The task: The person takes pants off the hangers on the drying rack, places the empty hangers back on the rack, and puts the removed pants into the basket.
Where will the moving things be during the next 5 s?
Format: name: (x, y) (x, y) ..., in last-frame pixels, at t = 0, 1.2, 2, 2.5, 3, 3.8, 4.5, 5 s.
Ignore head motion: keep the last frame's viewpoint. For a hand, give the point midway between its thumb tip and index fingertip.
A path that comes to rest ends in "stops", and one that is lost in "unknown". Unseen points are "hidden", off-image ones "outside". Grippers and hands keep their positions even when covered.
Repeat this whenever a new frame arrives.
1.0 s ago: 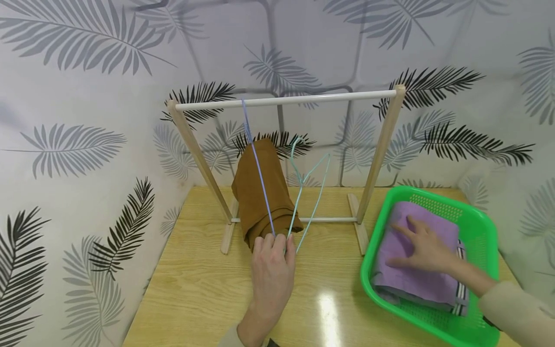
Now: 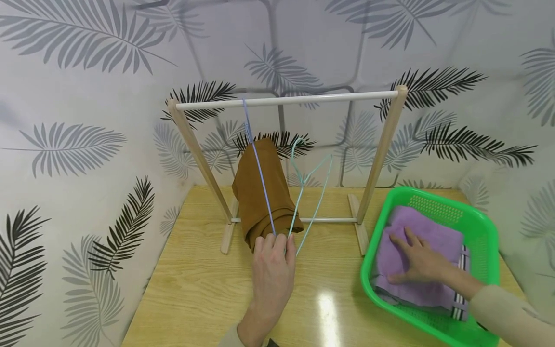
right hand: (381, 251) (382, 241) (387, 232) (384, 234) (383, 236) (383, 237) (387, 235) (393, 228)

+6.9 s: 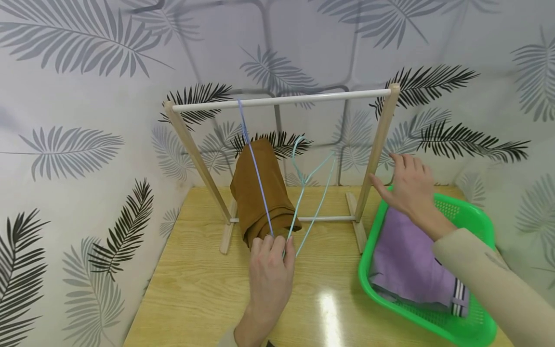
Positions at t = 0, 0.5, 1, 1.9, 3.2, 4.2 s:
mint green hanger: (309, 193) (308, 195) (309, 195) (309, 191) (339, 150) (337, 144)
left hand: (288, 244) (289, 245) (290, 245) (292, 239) (315, 199) (319, 184)

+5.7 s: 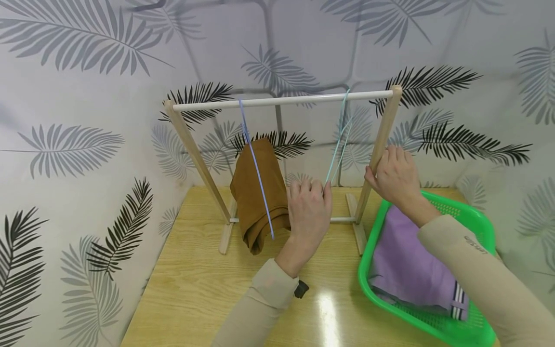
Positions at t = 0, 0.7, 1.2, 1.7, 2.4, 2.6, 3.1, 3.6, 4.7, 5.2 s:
mint green hanger: (341, 147) (340, 154) (334, 166) stops
blue hanger: (256, 169) (256, 169) (256, 169) (256, 169) (256, 169) (256, 169) (256, 169) (255, 166) (246, 161) (247, 157)
brown pants: (259, 194) (259, 194) (259, 194) (259, 194) (259, 194) (259, 194) (259, 194) (261, 182) (263, 189) (269, 194)
left hand: (323, 189) (330, 194) (328, 183) (297, 178) (264, 178) (265, 180) (271, 182) (268, 187) (250, 194) (245, 193)

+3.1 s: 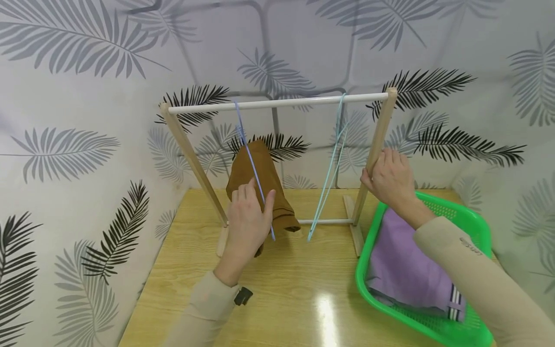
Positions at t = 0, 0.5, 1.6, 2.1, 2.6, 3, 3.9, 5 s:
blue hanger: (254, 170) (251, 169) (243, 164) (244, 159) (242, 159) (242, 158) (239, 154) (243, 164)
brown pants: (262, 189) (257, 184) (260, 191) (263, 198) (258, 201) (259, 203) (257, 204) (260, 215)
left hand: (267, 184) (264, 189) (246, 196) (242, 195) (240, 193) (239, 192) (236, 191) (237, 204)

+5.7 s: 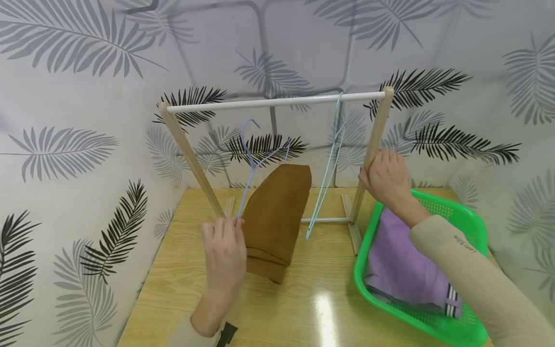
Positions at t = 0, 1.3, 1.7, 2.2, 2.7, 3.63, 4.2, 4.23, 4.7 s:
blue hanger: (253, 174) (262, 195) (263, 195) (263, 195) (263, 197) (266, 197) (273, 199) (274, 199) (279, 203)
brown pants: (276, 221) (280, 240) (281, 241) (281, 241) (281, 243) (284, 243) (288, 246) (289, 246) (293, 249)
left hand: (245, 218) (252, 237) (253, 237) (253, 237) (253, 239) (256, 242) (262, 243) (262, 244) (266, 247)
right hand: (365, 164) (365, 166) (364, 168) (367, 169) (357, 192) (328, 225) (320, 227) (320, 227) (313, 223)

